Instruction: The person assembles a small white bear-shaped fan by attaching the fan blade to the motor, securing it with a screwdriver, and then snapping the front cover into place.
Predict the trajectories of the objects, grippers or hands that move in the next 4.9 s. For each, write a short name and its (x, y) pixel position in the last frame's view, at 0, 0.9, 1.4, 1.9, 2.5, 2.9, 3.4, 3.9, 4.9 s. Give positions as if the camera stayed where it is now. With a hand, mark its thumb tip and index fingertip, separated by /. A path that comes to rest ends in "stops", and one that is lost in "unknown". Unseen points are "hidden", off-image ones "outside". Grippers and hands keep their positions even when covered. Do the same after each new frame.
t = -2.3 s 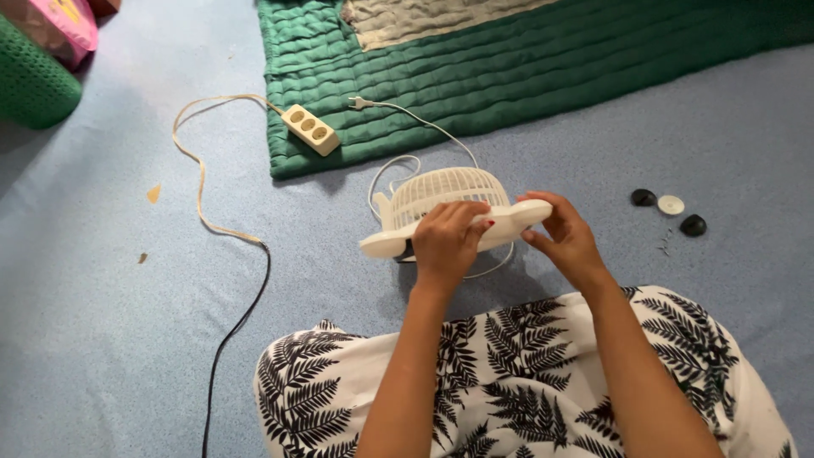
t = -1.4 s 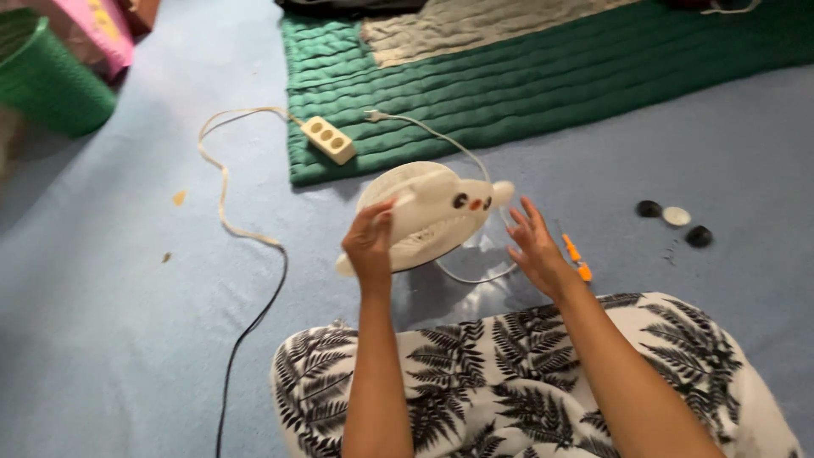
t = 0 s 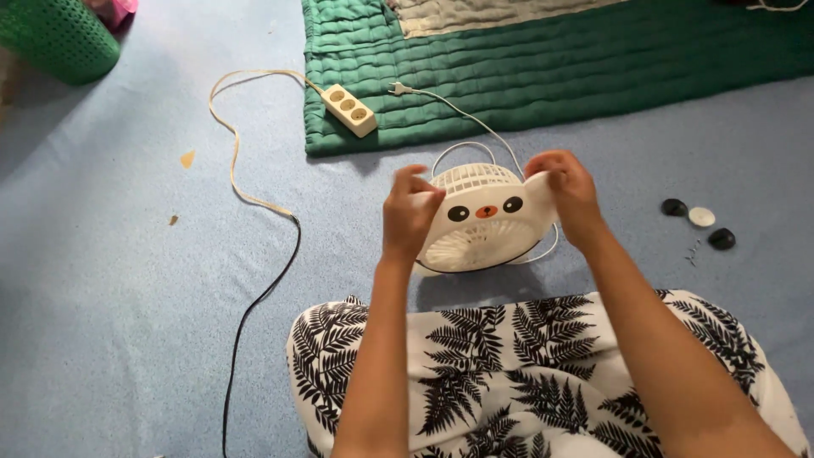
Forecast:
white bear-shaped fan: (483, 221) (477, 234) (471, 242) (473, 234) (478, 234) (473, 240) (482, 237) stops
left hand: (440, 191)/(426, 178) (420, 175)/(400, 183) (470, 232)/(442, 204) (471, 223)/(450, 194) (430, 211)/(427, 192) (457, 229)/(442, 200) (431, 193)/(436, 183) (423, 200)/(432, 185) (419, 226)/(428, 206)
right hand: (549, 167)/(534, 165) (506, 174)/(526, 143) (479, 235)/(489, 201) (467, 208)/(457, 190) (482, 205)/(484, 182) (470, 233)/(467, 198) (490, 228)/(485, 201) (490, 220)/(493, 226) (534, 226)/(514, 221)

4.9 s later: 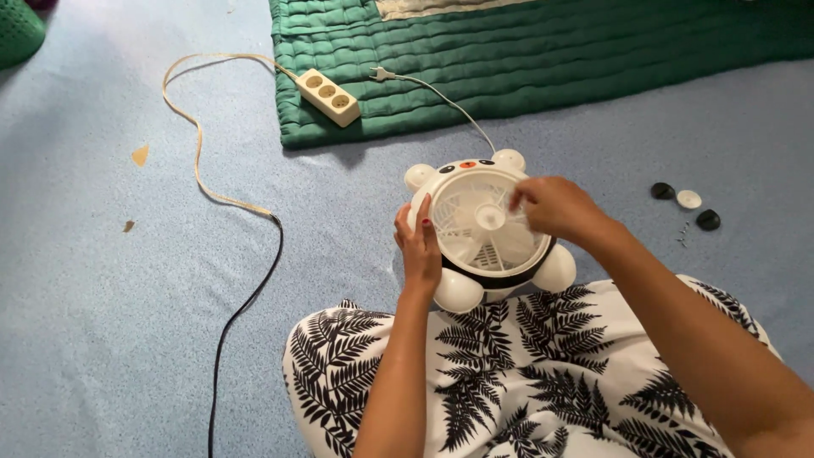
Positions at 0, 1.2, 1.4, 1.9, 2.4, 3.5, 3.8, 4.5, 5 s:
left hand: (427, 221)/(430, 199) (435, 216)/(435, 198) (432, 219)/(438, 198) (433, 218)/(439, 198) (432, 216)/(438, 199) (452, 217)/(438, 196) (460, 225)/(438, 197) (458, 225)/(438, 199) (452, 222)/(440, 200)
right hand: (542, 217)/(519, 212) (511, 214)/(520, 236) (522, 186)/(525, 181) (533, 199)/(541, 182) (541, 178)/(550, 186) (495, 223)/(523, 228) (488, 226)/(485, 190) (488, 214)/(496, 183) (469, 248)/(450, 219)

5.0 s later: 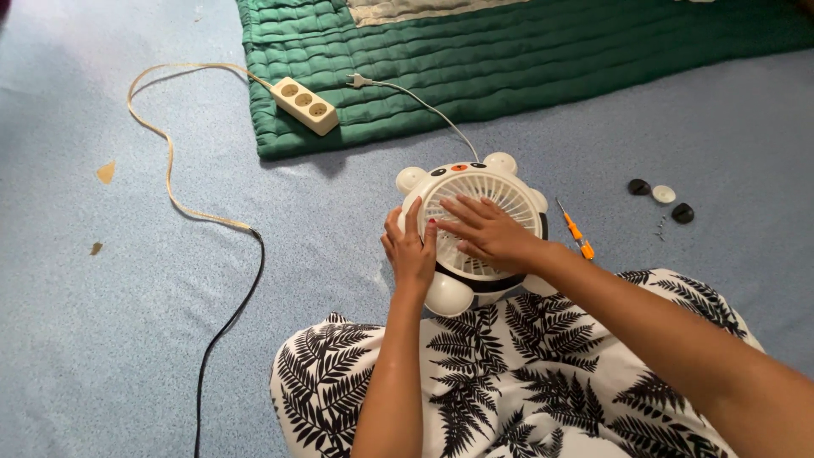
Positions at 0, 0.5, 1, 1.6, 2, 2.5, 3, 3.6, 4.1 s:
left hand: (433, 223)/(421, 202) (427, 221)/(419, 201) (441, 227)/(438, 202) (446, 227)/(440, 202) (445, 227)/(437, 201) (450, 227)/(438, 198) (448, 228)/(438, 201) (438, 223)/(436, 199) (444, 227)/(437, 200)
right hand: (452, 249)/(431, 221) (453, 255)/(429, 213) (512, 266)/(456, 235) (537, 251)/(483, 227) (469, 251)/(469, 207) (507, 249)/(461, 206) (478, 236)/(511, 238) (465, 232)/(456, 199) (483, 235)/(502, 213)

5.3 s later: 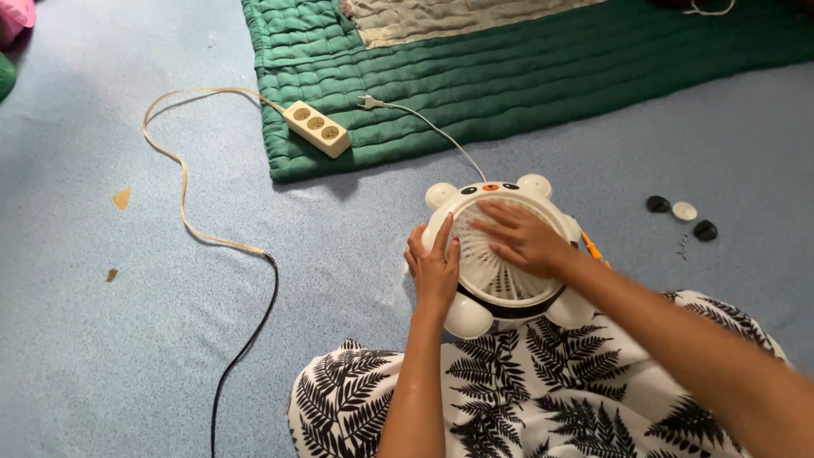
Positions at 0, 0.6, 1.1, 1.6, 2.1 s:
right hand: (485, 244)/(468, 219) (503, 274)/(462, 239) (488, 236)/(517, 209) (486, 264)/(454, 254) (476, 232)/(489, 201)

